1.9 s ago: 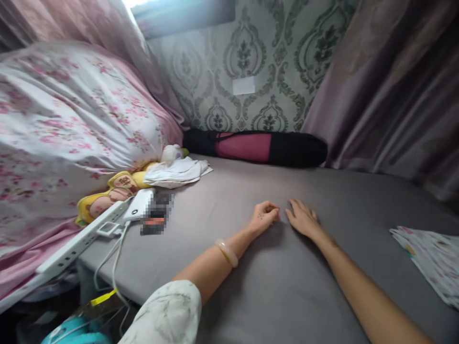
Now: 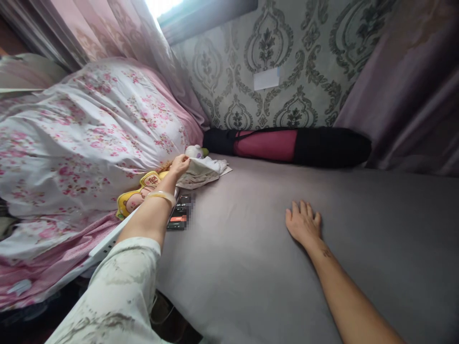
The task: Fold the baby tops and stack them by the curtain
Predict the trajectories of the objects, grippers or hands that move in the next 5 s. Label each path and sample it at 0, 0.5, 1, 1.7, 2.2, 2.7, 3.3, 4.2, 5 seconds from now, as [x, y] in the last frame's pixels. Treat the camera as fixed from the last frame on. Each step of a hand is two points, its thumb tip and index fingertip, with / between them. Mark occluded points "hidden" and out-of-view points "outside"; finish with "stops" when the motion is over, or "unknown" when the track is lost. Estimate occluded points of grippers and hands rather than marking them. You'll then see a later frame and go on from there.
white long-sleeved baby top with bear pocket: [202, 168] [230, 168] [275, 200] [332, 217] [313, 227] [311, 218] stops
left hand: [193, 159]/[191, 161] [235, 152]/[236, 153] [302, 189]/[302, 186] [318, 194]/[319, 192] [322, 203]/[311, 213] [293, 203]/[287, 199] [290, 195]/[284, 197] stops
right hand: [290, 211]/[295, 203] [290, 211]/[293, 204] [301, 191]/[294, 194] [360, 203]/[362, 218] [323, 208]/[318, 208] [334, 203]/[336, 208] [336, 203]/[337, 209] [338, 203]/[338, 206] [340, 206]/[338, 209]

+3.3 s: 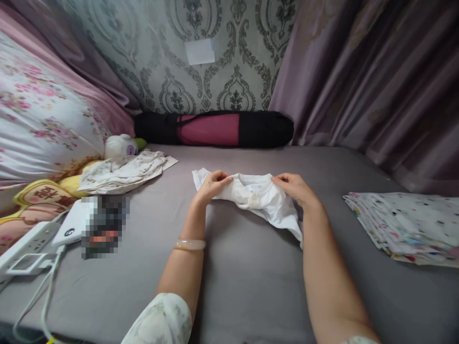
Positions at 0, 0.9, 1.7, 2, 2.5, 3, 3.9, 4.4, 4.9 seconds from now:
white long-sleeved baby top with bear pocket: [253, 196] [254, 194] [254, 195] [254, 195] [253, 194] [254, 193] [255, 165] [262, 163] [246, 202]
left hand: [234, 179]/[229, 181] [237, 178]/[234, 180] [235, 179]/[231, 181] [234, 178]/[230, 181] [234, 177]/[230, 181] [230, 177]/[228, 178] [205, 98]/[203, 102] [208, 110]/[211, 113] [205, 121]/[206, 123]
right hand: [270, 178]/[272, 182] [272, 178]/[272, 180] [273, 180]/[272, 183] [271, 181]/[271, 184] [268, 181]/[269, 184] [271, 181]/[273, 183] [327, 112]/[314, 120] [325, 112]/[316, 116] [308, 136]/[304, 143]

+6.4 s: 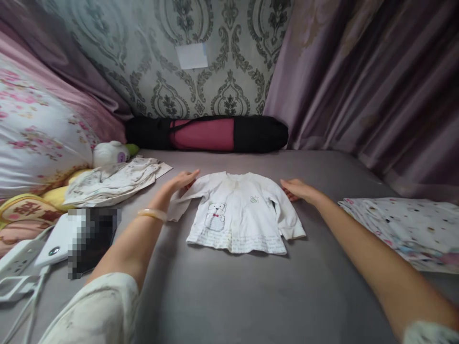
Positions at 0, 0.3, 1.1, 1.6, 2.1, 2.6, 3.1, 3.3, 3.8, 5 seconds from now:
left hand: [202, 170]/[197, 184] [183, 206]/[177, 205] [163, 207]/[167, 192] [169, 195]/[167, 193] [164, 187]/[162, 188] [162, 189]/[161, 187] [156, 186]/[157, 183] [156, 185]/[157, 182] [162, 186]/[163, 183] [241, 185]/[247, 180]
right hand: [279, 181]/[280, 191] [286, 210]/[289, 211] unknown

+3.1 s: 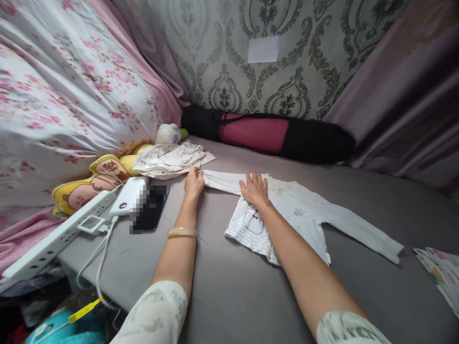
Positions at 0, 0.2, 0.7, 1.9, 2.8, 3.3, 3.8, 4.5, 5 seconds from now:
white long-sleeved baby top with bear pocket: [280, 216] [280, 218] [279, 218] [279, 221] [270, 215] [275, 219] [283, 219] [278, 220] [278, 219]
left hand: [201, 173]/[202, 170] [202, 172]/[202, 169] [208, 174]/[207, 172] [285, 194]/[291, 191] [323, 208]/[317, 196] [303, 199]/[297, 188] [278, 197]/[277, 185] [238, 225]/[228, 231] [234, 226]/[227, 224]
right hand: [241, 181]/[248, 174] [241, 181]/[248, 174] [241, 181]/[247, 174] [378, 225]/[386, 224] [380, 230]/[376, 227] [320, 207]/[319, 198] [335, 214]/[330, 203] [319, 263]/[323, 270] [325, 262]/[327, 257]

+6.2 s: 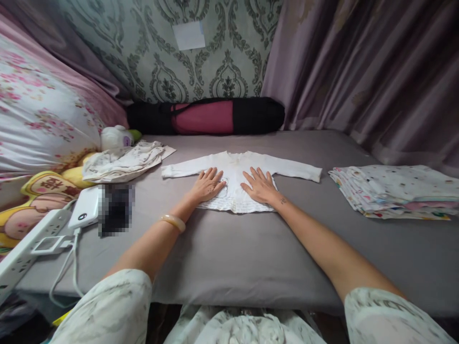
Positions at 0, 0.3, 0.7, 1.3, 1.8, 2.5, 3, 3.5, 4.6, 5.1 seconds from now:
left hand: [225, 183]/[223, 172] [226, 185]/[224, 173] [231, 206]/[233, 194] [233, 215]/[235, 212] [234, 205]/[235, 207] [205, 177]/[205, 177] [207, 172]/[205, 177] [205, 171]/[203, 174] [273, 194]/[275, 185] [278, 198]/[277, 183]
right hand: [242, 185]/[244, 173] [243, 187]/[244, 176] [243, 208]/[242, 192] [240, 214]/[237, 207] [245, 194]/[243, 199] [229, 186]/[229, 175] [220, 184]/[223, 174] [221, 184]/[224, 174] [270, 156]/[271, 157] [267, 154]/[268, 154]

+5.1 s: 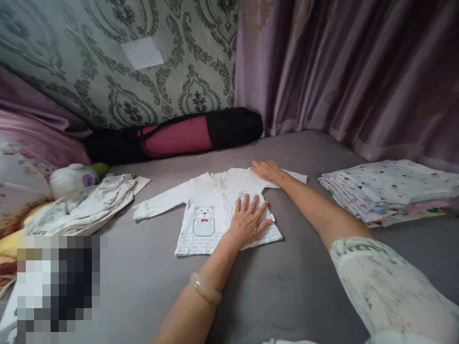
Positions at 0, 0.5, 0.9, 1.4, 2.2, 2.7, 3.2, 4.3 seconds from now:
left hand: [271, 222]/[268, 203] [233, 203]/[233, 191] [212, 195]/[207, 193] [204, 202]/[205, 194] [213, 198]/[207, 192] [228, 200]/[223, 189] [230, 201]/[230, 192] [247, 178]/[254, 173]
right hand: [252, 168]/[253, 167] [233, 180]/[235, 171] [227, 181]/[232, 171] [203, 186]/[205, 175] [236, 185]/[238, 176] [240, 208]/[239, 194] [236, 216]/[234, 202] [300, 165]/[301, 167]

